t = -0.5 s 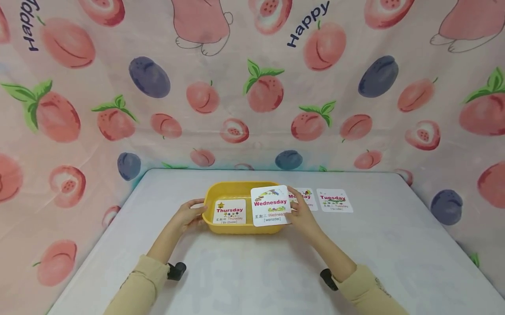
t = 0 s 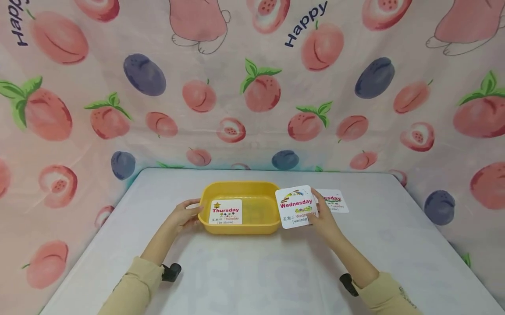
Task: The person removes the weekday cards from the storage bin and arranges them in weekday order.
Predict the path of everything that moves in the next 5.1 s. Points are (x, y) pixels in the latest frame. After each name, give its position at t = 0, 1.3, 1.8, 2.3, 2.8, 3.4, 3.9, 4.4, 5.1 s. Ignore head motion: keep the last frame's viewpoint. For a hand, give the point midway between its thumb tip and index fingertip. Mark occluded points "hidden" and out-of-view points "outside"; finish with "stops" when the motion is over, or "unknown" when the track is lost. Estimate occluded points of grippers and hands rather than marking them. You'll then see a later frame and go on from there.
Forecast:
Wednesday card: (297, 207) (368, 203) stops
right hand: (311, 201) (378, 199) (374, 198) (372, 200) (370, 205) (376, 203) (364, 195) (345, 194) (317, 187)

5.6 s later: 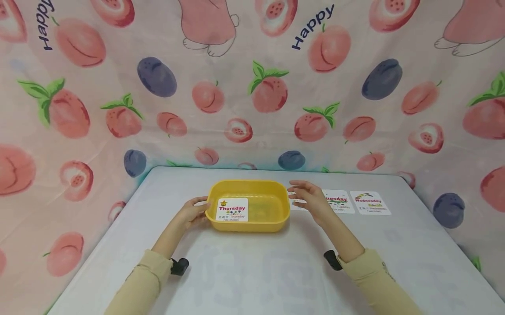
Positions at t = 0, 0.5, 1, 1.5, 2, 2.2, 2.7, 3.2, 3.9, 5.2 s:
Thursday card: (232, 210) (232, 210) (232, 210) (232, 210) (230, 209) (230, 209) (229, 207) (230, 208) (233, 202) (242, 197)
right hand: (293, 186) (268, 196) (257, 200) (250, 204) (248, 204) (246, 205) (243, 204) (246, 204) (250, 200) (257, 192)

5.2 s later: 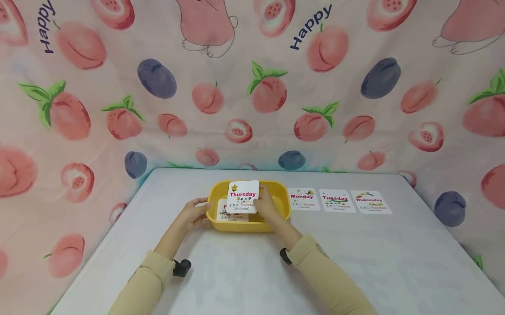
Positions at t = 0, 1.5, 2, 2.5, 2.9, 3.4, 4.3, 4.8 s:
Thursday card: (242, 197) (302, 214) (315, 221) (314, 221) (311, 226) (308, 229) stops
right hand: (257, 192) (315, 204) (325, 209) (327, 212) (322, 218) (319, 222) (317, 224) (321, 218)

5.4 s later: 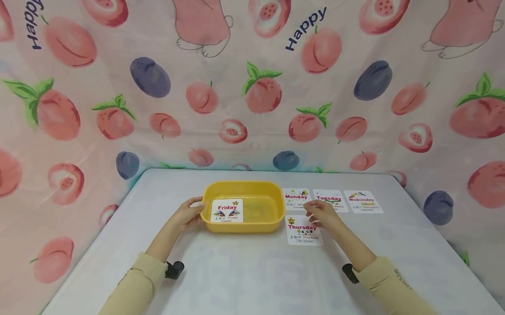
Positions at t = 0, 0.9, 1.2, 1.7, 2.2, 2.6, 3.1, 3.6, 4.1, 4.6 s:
right hand: (305, 206) (271, 195) (262, 194) (251, 202) (249, 204) (247, 203) (242, 204) (239, 200) (241, 202) (244, 201)

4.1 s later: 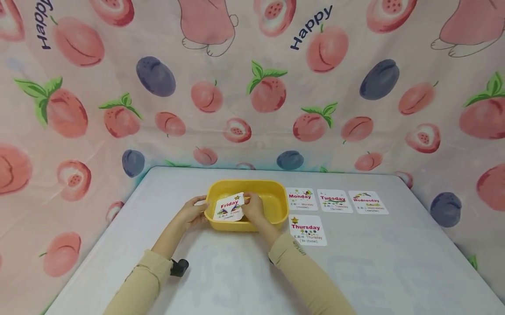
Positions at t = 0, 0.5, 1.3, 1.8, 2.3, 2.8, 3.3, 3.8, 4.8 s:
Friday card: (230, 207) (232, 208) (233, 202) (234, 197) (242, 210) (275, 222) (304, 235) (327, 235) (343, 232)
right hand: (244, 201) (247, 200) (247, 197) (249, 189) (256, 196) (287, 204) (312, 216) (333, 221) (348, 222)

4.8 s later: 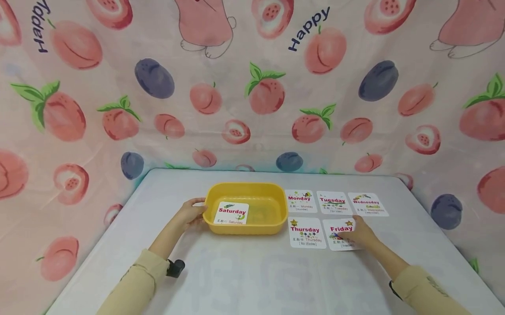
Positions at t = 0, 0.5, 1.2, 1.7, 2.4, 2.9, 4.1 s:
right hand: (348, 224) (347, 226) (350, 216) (321, 202) (287, 191) (266, 195) (245, 206)

